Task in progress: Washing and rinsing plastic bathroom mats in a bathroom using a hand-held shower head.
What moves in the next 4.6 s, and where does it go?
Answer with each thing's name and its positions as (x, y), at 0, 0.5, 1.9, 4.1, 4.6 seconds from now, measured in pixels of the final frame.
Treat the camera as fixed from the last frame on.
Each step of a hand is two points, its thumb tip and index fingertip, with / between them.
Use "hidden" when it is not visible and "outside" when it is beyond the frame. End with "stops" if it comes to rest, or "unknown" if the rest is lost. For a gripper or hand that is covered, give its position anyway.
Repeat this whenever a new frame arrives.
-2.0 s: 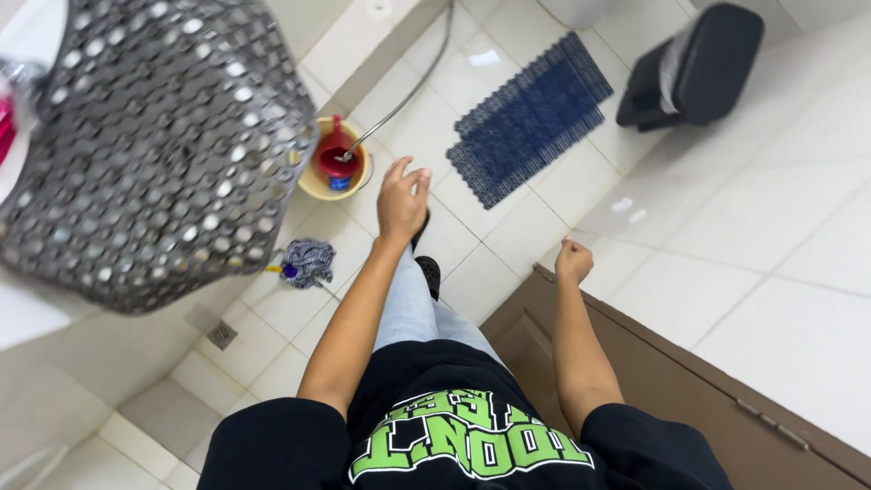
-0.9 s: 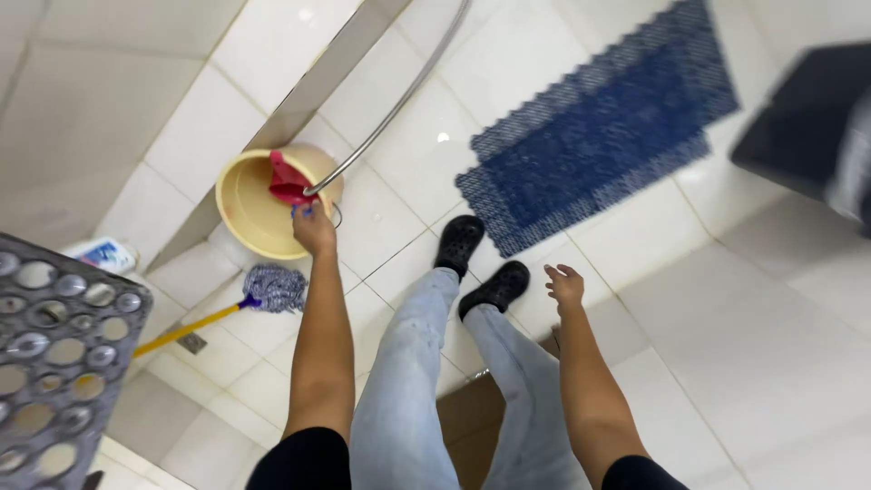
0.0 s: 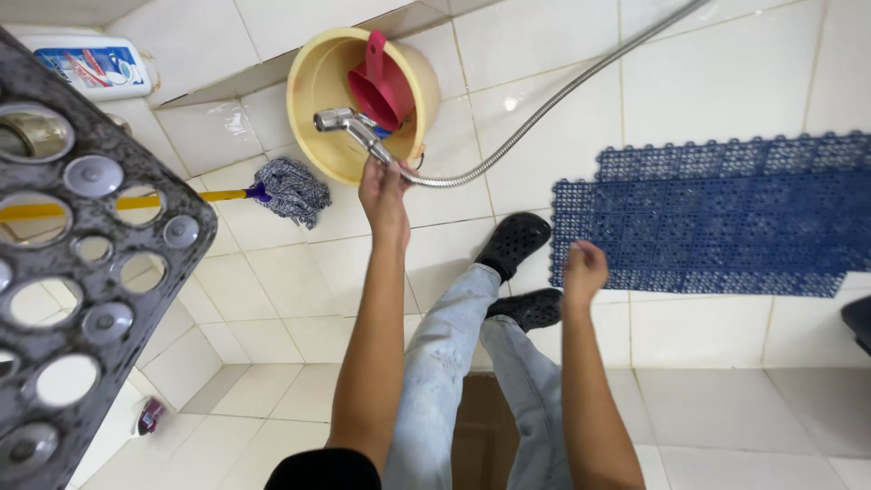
chrome hand-held shower head: (348, 128) (716, 300) (806, 483) hidden hidden
blue plastic grid mat: (710, 234) (710, 234) (690, 253) hidden hidden
left hand: (395, 162)/(392, 147) (658, 349)/(657, 288) (556, 215)/(558, 192) unknown
right hand: (574, 246)/(579, 244) (660, 306)/(641, 288) outside/(754, 448) unknown

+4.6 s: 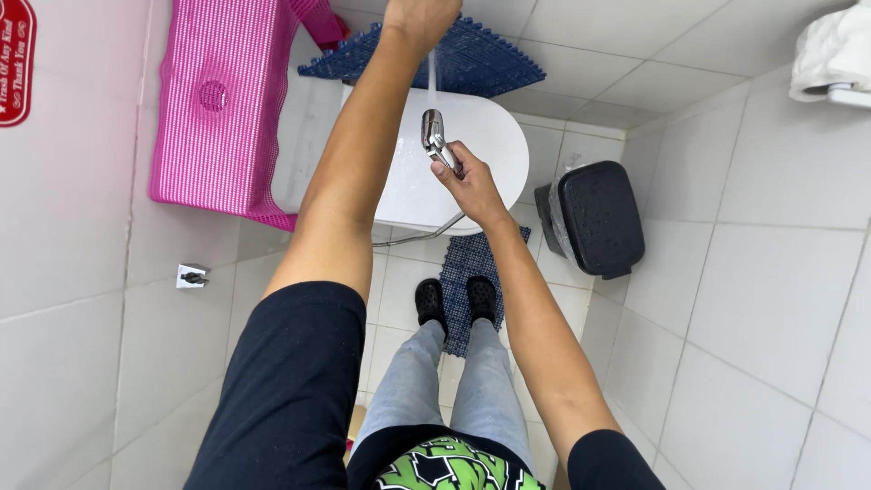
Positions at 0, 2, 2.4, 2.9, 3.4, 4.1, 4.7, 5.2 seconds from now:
chrome hand-held shower head: (435, 140) (508, 145) (490, 137) (450, 145) (468, 142) (507, 143) (524, 146) (480, 160)
blue plastic grid mat: (456, 57) (439, 44) (437, 42) (439, 50) (471, 59) (449, 48) stops
left hand: (430, 12)/(435, 11) outside outside (435, 6)/(442, 8) (465, 11)/(470, 11) outside outside outside
right hand: (429, 164)/(437, 169) (506, 161)/(496, 170) (494, 160)/(481, 166) (456, 169)/(453, 176) (467, 164)/(468, 175) (503, 160)/(498, 168) (519, 161)/(514, 172) (479, 175)/(478, 189)

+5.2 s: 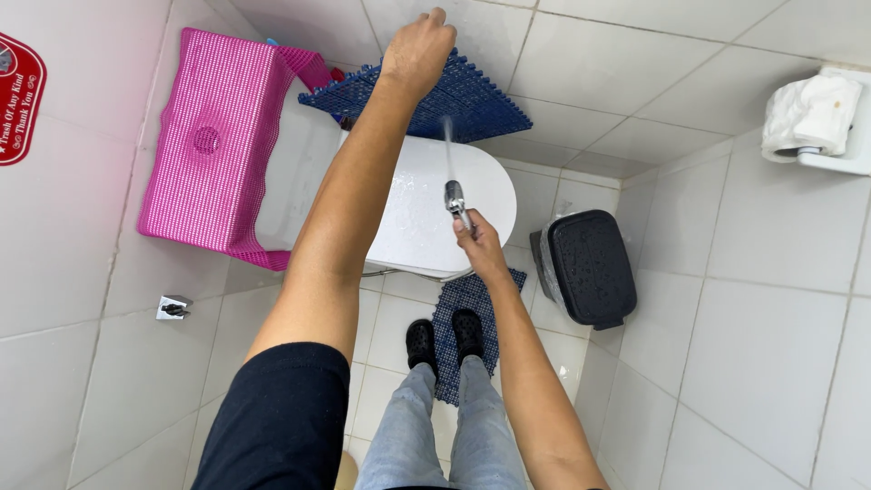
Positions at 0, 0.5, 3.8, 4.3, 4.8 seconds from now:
chrome hand-held shower head: (457, 204) (429, 202) (462, 187) stops
blue plastic grid mat: (435, 102) (433, 105) (476, 69) (474, 106) (466, 95)
left hand: (427, 50)/(436, 43) (424, 54)/(432, 49) (418, 32)/(423, 26) (411, 89)/(417, 81) (407, 83)/(413, 78)
right hand: (454, 218)/(456, 231) (425, 219)/(429, 230) (457, 209)/(458, 216) stops

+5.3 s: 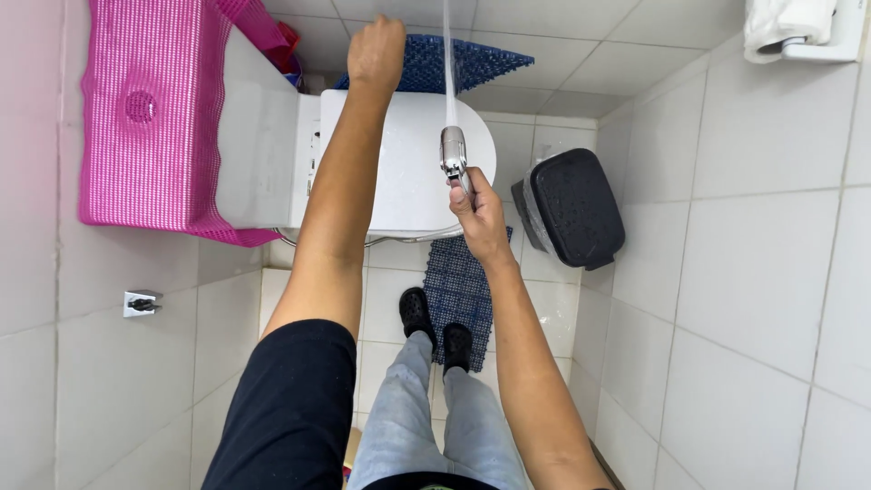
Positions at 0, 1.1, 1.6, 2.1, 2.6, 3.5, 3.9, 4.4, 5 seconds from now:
chrome hand-held shower head: (455, 155) (501, 172) (512, 172) (499, 173) (446, 183) (424, 171) (470, 180) (404, 207) (472, 209)
blue plastic grid mat: (435, 64) (444, 55) (442, 58) (441, 53) (433, 27) (439, 26) (421, 3) outside (404, 9)
left hand: (383, 43)/(387, 40) (381, 40)/(388, 38) (382, 42)/(388, 40) (380, 34)/(388, 34) outside outside outside outside outside
right hand: (452, 187)/(447, 185) (496, 205)/(483, 201) (507, 207)/(493, 202) (500, 204)/(485, 201) (449, 209)/(439, 212) (423, 202)/(419, 202) (472, 199)/(461, 204) (405, 229)/(408, 238) (455, 234)/(460, 229)

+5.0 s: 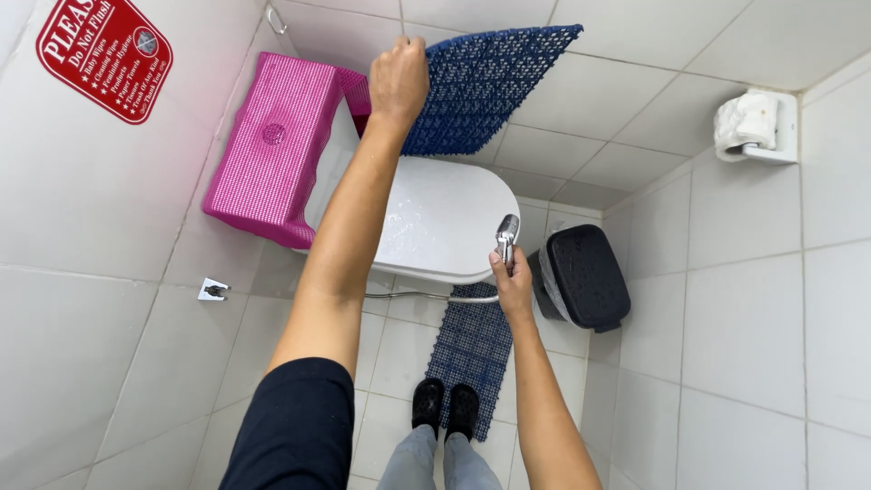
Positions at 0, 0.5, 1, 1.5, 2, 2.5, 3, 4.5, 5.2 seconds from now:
chrome hand-held shower head: (506, 237) (514, 270) (468, 284) (411, 326) (401, 397) (406, 402) (406, 329) (407, 323) (368, 378)
blue plastic grid mat: (476, 88) (416, 122) (373, 230) (326, 398) outside outside (289, 421) (310, 446) outside
left hand: (415, 55)/(416, 58) (353, 90)/(347, 82) (285, 363)/(275, 366) outside outside outside (276, 489)/outside outside outside
right hand: (492, 254)/(494, 255) (495, 283)/(502, 283) (460, 306)/(464, 300) (412, 349)/(416, 340) (408, 423)/(405, 406) (412, 426)/(415, 412) (411, 351)/(414, 342) (416, 347)/(417, 337) (378, 403)/(376, 388)

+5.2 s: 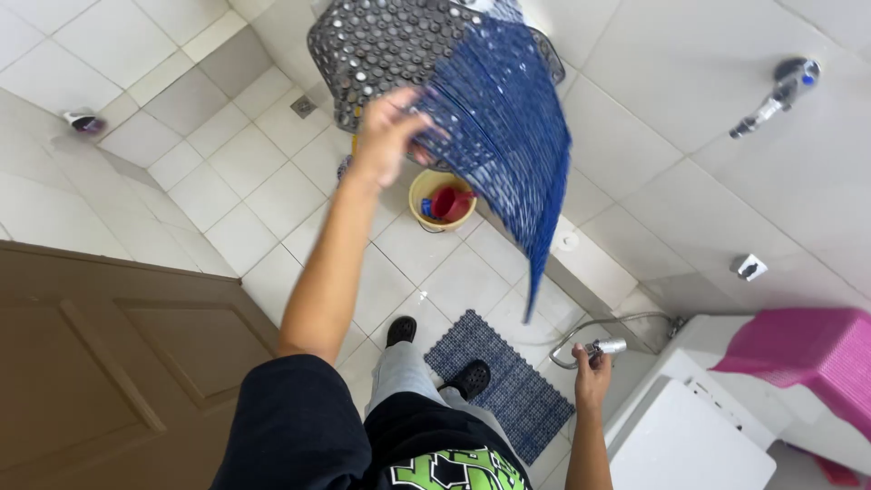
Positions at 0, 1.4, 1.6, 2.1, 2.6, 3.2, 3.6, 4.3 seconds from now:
chrome hand-held shower head: (604, 348) (541, 305) (539, 300) (535, 366) (511, 374) (471, 378) (489, 371) (540, 328)
blue plastic grid mat: (501, 136) (434, 130) (427, 127) (390, 75) (390, 75) hidden hidden hidden
blue plastic grid mat: (501, 385) (501, 385) (501, 385) (501, 385) (501, 385) (493, 383) (514, 362) (541, 282)
left hand: (428, 116)/(435, 97) (283, 43)/(307, 41) (313, 60)/(324, 68) (316, 88)/(314, 101) (462, 308)/(448, 315) (457, 326)/(448, 316) (498, 318)/(493, 313) (524, 305)/(512, 304)
right hand: (579, 345)/(586, 345) (517, 299)/(523, 309) (514, 297)/(520, 307) (513, 355)/(518, 363) (499, 369)/(502, 376) (462, 376)/(465, 380) (481, 370)/(484, 374) (531, 330)/(534, 334)

